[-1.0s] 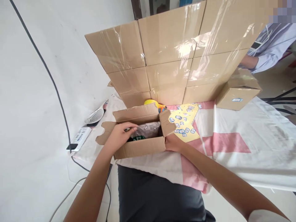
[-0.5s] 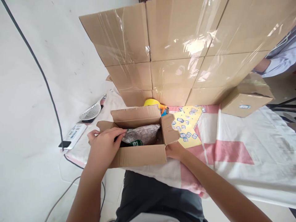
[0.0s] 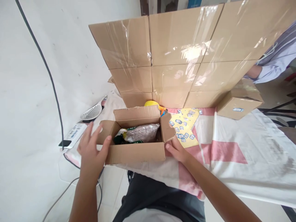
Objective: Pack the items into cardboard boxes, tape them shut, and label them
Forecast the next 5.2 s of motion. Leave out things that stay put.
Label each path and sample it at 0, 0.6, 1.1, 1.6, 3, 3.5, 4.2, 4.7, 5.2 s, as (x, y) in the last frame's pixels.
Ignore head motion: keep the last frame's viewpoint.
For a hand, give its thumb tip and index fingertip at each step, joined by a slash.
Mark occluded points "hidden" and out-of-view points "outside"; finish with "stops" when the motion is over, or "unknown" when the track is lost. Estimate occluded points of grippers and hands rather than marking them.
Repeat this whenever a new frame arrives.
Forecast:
long brown cardboard box: (136, 138) (137, 141) (137, 134) (137, 135) (135, 134) (133, 135) (129, 137) stops
orange tape dispenser with yellow roll: (154, 106) (154, 106) (154, 106) (154, 106) (152, 109) (167, 116) (184, 128) (192, 128) (195, 129)
left hand: (112, 137)/(104, 125) (119, 158)/(110, 136) (124, 141)/(127, 134) (142, 143)/(141, 137) (136, 141)/(134, 128) (134, 141)/(133, 129) (154, 125)/(154, 122) (165, 116)/(154, 124) (165, 117)/(159, 123)
right hand: (163, 144)/(160, 130) (158, 129)/(161, 116) (158, 132)/(153, 125) (161, 133)/(156, 119) (145, 110)/(145, 112) (171, 108)/(168, 110) (213, 119)/(198, 131) (216, 122)/(202, 123) (223, 124)/(207, 130)

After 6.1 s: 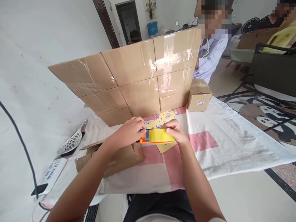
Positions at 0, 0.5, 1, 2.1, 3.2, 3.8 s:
orange tape dispenser with yellow roll: (157, 136) (160, 131) (161, 132) (163, 140) (173, 152) (167, 151)
left hand: (145, 129)/(145, 134) (144, 124)/(146, 129) (146, 125)/(144, 132) (148, 138)/(151, 134) (166, 164)/(160, 155) (162, 165)/(155, 169)
right hand: (164, 130)/(167, 135) (161, 128)/(171, 133) (163, 127)/(172, 133) (166, 123)/(168, 130) (192, 153)/(182, 153) (168, 142)/(163, 142)

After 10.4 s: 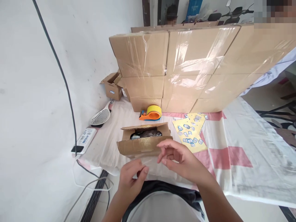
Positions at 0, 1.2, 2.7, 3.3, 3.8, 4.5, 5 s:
strip of clear tape: (152, 163) (153, 155) (152, 134) (150, 135) (149, 134) stops
left hand: (146, 166)/(145, 176) (147, 164)/(148, 174) (153, 141)/(148, 156) (150, 147)/(148, 155) (153, 151)/(158, 143) (154, 150)/(157, 145) (154, 150)/(156, 145)
right hand: (160, 159)/(157, 149) (159, 144)/(161, 149) (158, 127)/(156, 129) (155, 125)/(158, 122) (157, 124)/(157, 126) (189, 128)/(188, 126) (194, 138)/(188, 135)

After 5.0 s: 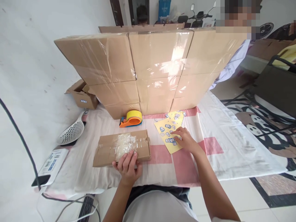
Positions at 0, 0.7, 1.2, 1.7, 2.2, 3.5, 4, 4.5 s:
long brown cardboard box: (123, 149) (122, 148) (123, 148) (124, 149) (123, 148) (122, 150) (144, 146) hidden
strip of clear tape: (127, 145) (127, 145) (127, 145) (127, 145) (127, 145) (127, 145) (148, 143) hidden
small blue-and-white sticker: (172, 134) (176, 138) (151, 144) (150, 146) (149, 147) hidden hidden hidden
left hand: (136, 159)/(137, 154) (136, 160)/(136, 154) (136, 160)/(135, 155) (136, 160)/(135, 155) (136, 160)/(136, 154) (136, 159)/(134, 154) (137, 162)/(137, 163) (144, 158)/(147, 156)
right hand: (175, 137)/(170, 134) (177, 138)/(175, 138) (154, 145)/(151, 147) (153, 150)/(147, 144) (144, 162)/(147, 142) (141, 169)/(151, 134) (162, 164)/(174, 131) unknown

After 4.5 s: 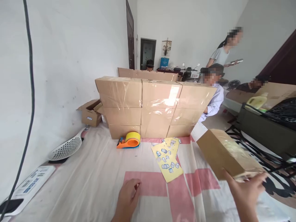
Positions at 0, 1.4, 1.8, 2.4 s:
small blue-and-white sticker: (89, 119) (89, 119) (90, 119) (100, 120)
left hand: (138, 186)/(141, 184) (89, 123)/(80, 124) (94, 117)/(90, 116) (99, 121)/(98, 121)

